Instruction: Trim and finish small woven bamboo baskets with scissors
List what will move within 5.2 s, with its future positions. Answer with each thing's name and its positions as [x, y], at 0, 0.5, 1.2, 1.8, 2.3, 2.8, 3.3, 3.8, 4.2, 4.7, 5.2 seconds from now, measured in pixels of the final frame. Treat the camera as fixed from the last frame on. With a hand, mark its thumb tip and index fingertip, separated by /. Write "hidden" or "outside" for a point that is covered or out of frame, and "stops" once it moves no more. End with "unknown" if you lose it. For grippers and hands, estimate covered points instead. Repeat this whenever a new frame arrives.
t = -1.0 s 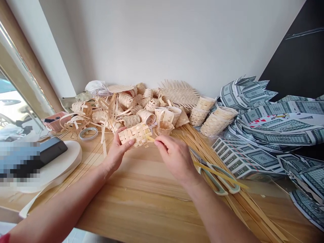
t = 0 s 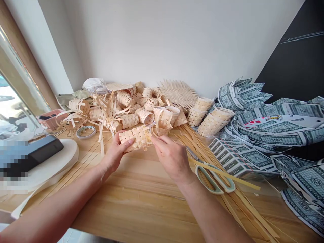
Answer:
small woven bamboo basket: [135, 138] [135, 138] [136, 141] [136, 141] [137, 140] [137, 141] [138, 141] [137, 140] [138, 141] [139, 142] [141, 143]
thin yellow bamboo strip: [204, 165] [209, 165] [212, 158] [206, 160] [199, 166] [203, 167] [204, 166] [198, 165] [200, 169] [199, 167] [197, 164]
left hand: [133, 139]/[129, 132] [134, 139]/[128, 131] [135, 140]/[131, 133] [136, 140]/[132, 134] [136, 141]/[130, 134] [137, 142]/[129, 136] [138, 142]/[130, 135] [140, 144]/[129, 134] [141, 146]/[130, 135] stops
right hand: [157, 140]/[150, 141] [157, 141]/[150, 142] [158, 141]/[156, 149] [156, 142]/[152, 148] [158, 140]/[153, 146] [156, 142]/[155, 148] [158, 142]/[155, 149] [155, 142]/[155, 148] [155, 144]/[156, 149] [155, 144]/[157, 150] [156, 145]/[159, 151]

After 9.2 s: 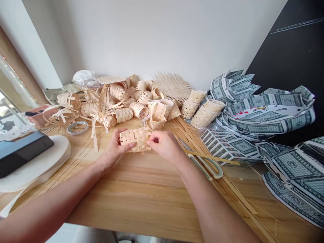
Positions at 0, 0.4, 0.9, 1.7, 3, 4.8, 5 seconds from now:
small woven bamboo basket: [135, 140] [132, 131] [121, 123] [121, 124] [138, 158] [133, 151] [133, 151]
thin yellow bamboo strip: [194, 153] [201, 146] [223, 160] [185, 157] stops
wide yellow bamboo strip: hidden hidden hidden hidden [234, 165] outside outside
long yellow bamboo strip: hidden hidden hidden hidden hidden [254, 234] outside
left hand: [135, 143]/[127, 132] [131, 138]/[124, 124] [111, 121]/[116, 116] [112, 123]/[126, 121] [130, 158]/[135, 142] [230, 157]/[199, 159] [274, 197]/[225, 182]
right hand: [150, 141]/[152, 146] [148, 135]/[148, 140] [159, 147]/[160, 153] [238, 181]/[234, 188] [280, 195]/[270, 202] unknown

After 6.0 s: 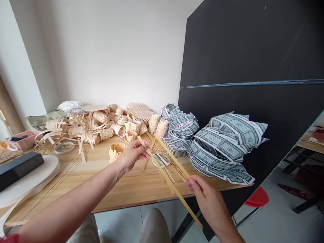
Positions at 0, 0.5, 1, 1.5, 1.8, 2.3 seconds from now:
wide yellow bamboo strip: [177, 162] [192, 156] [175, 162] [159, 158] [150, 160] [151, 166]
long yellow bamboo strip: [168, 181] [170, 154] hidden hidden hidden hidden
left hand: [152, 147]/[149, 145] [157, 137]/[155, 137] [182, 160]/[175, 163] [164, 162]/[160, 164] [152, 164]/[152, 161] [113, 142]/[110, 145]
right hand: [189, 178]/[186, 183] [202, 174]/[199, 174] [176, 163]/[177, 168] [162, 164]/[164, 169] [159, 172]/[158, 176] [155, 183]/[159, 186]

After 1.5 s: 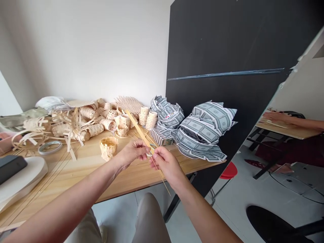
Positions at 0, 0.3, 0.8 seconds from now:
wide yellow bamboo strip: [148, 146] [140, 149] [142, 155]
left hand: [153, 150]/[150, 152] [142, 153]/[142, 150] [103, 136]/[100, 140]
right hand: [152, 152]/[154, 156] [149, 159]/[149, 163] [146, 169]/[150, 172]

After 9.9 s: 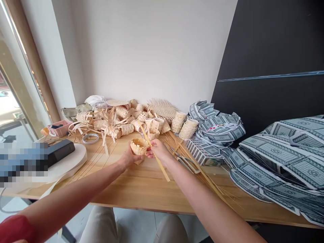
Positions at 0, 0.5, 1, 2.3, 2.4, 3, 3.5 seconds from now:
small woven bamboo basket: [139, 149] [138, 143] [140, 146] [138, 143] [139, 143] [133, 141] [131, 140]
wide yellow bamboo strip: [155, 154] [154, 135] [154, 140] [154, 139] [155, 139] [156, 131] [150, 144]
left hand: [147, 156]/[139, 141] [138, 139]/[138, 133] [137, 142]/[138, 135] [138, 148]/[133, 132] [136, 145]/[129, 130] [131, 139]/[125, 130] [126, 136]/[124, 132]
right hand: [147, 147]/[150, 144] [148, 133]/[148, 133] [146, 138]/[147, 136] [146, 141]/[147, 141] [147, 141]/[148, 140] [156, 131]/[149, 133] [154, 145]/[155, 151]

